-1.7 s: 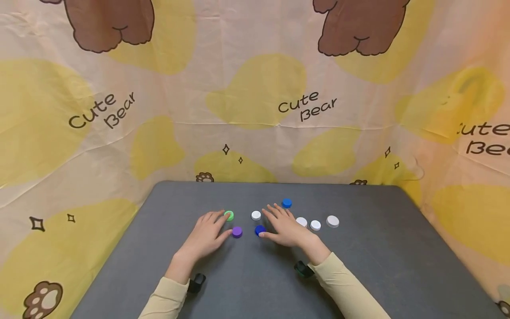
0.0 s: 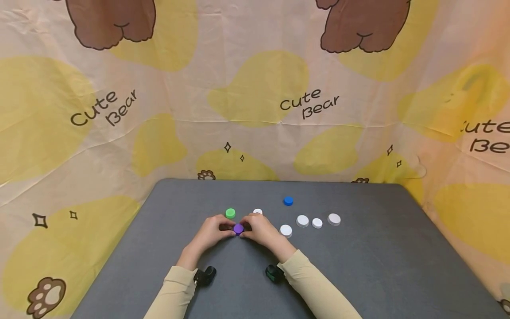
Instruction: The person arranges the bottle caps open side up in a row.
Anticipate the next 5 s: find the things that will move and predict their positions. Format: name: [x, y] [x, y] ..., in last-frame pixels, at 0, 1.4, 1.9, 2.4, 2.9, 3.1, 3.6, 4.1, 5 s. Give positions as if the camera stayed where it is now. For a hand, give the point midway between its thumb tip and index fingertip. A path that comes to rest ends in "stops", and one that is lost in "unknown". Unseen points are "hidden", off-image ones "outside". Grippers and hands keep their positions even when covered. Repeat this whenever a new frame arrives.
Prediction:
purple bottle cap: [238, 229] [236, 229] [232, 233] [224, 236] [219, 237] [218, 237] [217, 240] [215, 241] [212, 242]
left hand: [233, 230] [231, 232] [226, 234] [220, 238] [215, 240] [214, 241] [213, 242] [212, 242] [208, 245]
right hand: [237, 231] [234, 232] [229, 236] [221, 238] [218, 237] [217, 238] [216, 240] [214, 239] [210, 245]

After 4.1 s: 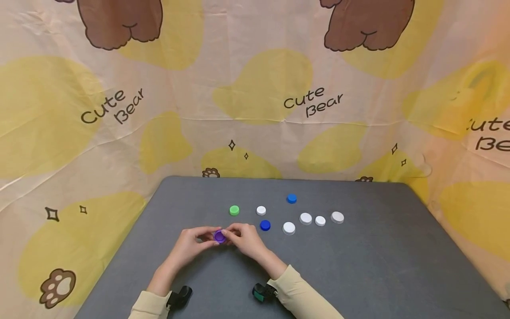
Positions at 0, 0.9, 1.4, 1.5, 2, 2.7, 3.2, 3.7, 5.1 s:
purple bottle cap: [219, 237] [216, 238] [216, 238] [215, 238] [212, 239] [209, 241] [207, 242] [205, 245] [203, 247]
left hand: [216, 237] [212, 240] [211, 240] [210, 240] [208, 239] [203, 241] [201, 243] [198, 244] [208, 222]
right hand: [218, 234] [214, 241] [213, 241] [213, 241] [211, 242] [209, 243] [207, 244] [205, 246] [225, 223]

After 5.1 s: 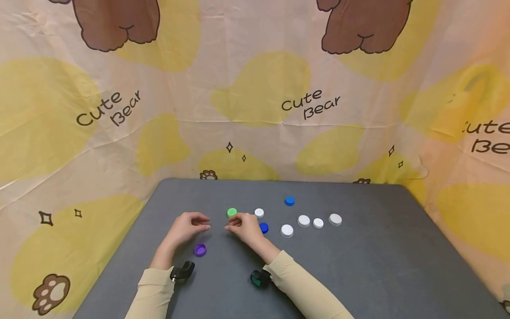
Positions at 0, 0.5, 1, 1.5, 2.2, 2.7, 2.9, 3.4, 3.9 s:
green bottle cap: [232, 213] [232, 213] [231, 213] [233, 213] [232, 214] [232, 214] [232, 217] [231, 222] [231, 229]
left hand: [206, 225] [217, 218] [225, 213] [228, 214] [227, 215] [228, 216] [229, 218] [229, 224] [229, 231]
right hand: [223, 225] [233, 216] [232, 215] [232, 216] [230, 217] [231, 218] [231, 220] [230, 225] [230, 231]

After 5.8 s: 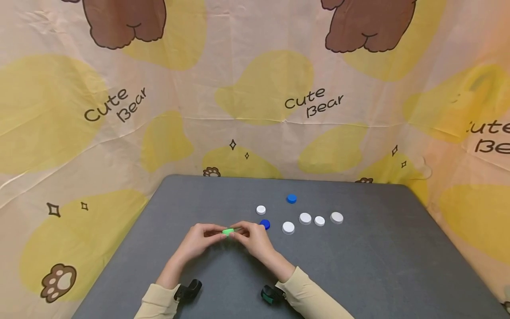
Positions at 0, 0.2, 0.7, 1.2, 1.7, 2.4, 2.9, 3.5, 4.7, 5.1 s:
green bottle cap: [228, 231] [227, 232] [228, 234] [227, 235] [225, 236] [224, 234] [221, 234] [220, 237] [220, 245] [219, 245]
left hand: [224, 234] [223, 234] [222, 234] [221, 234] [221, 238] [219, 237] [217, 236] [216, 239] [216, 246] [215, 246]
right hand: [226, 232] [226, 233] [226, 234] [226, 235] [224, 235] [221, 238] [219, 236] [219, 240] [219, 247] [218, 248]

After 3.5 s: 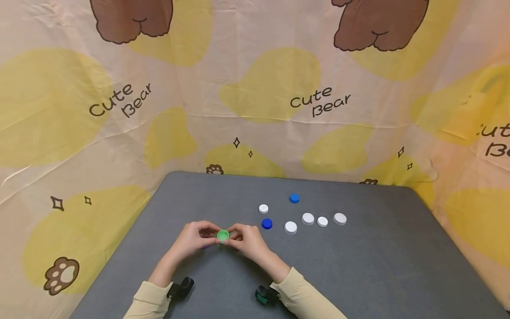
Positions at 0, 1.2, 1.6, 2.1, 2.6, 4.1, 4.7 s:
green bottle cap: [222, 236] [223, 243] stops
left hand: [218, 237] [218, 244] [218, 244] [218, 246] [216, 247] [247, 229] [258, 226]
right hand: [221, 238] [221, 245] [221, 246] [221, 248] [220, 248] [257, 227] [267, 227]

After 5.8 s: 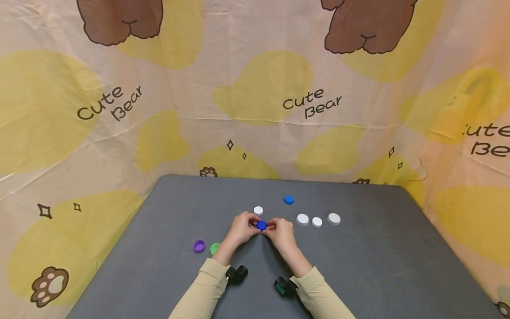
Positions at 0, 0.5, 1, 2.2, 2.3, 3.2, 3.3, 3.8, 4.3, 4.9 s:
dark blue bottle cap: [261, 225] [262, 226] [260, 226] [257, 232] [256, 233] [250, 235] [250, 235] [249, 236] stops
left hand: [258, 228] [258, 228] [257, 228] [254, 233] [253, 234] [247, 237] [247, 237] [245, 237] stops
right hand: [261, 228] [261, 229] [260, 229] [256, 235] [255, 236] [249, 238] stops

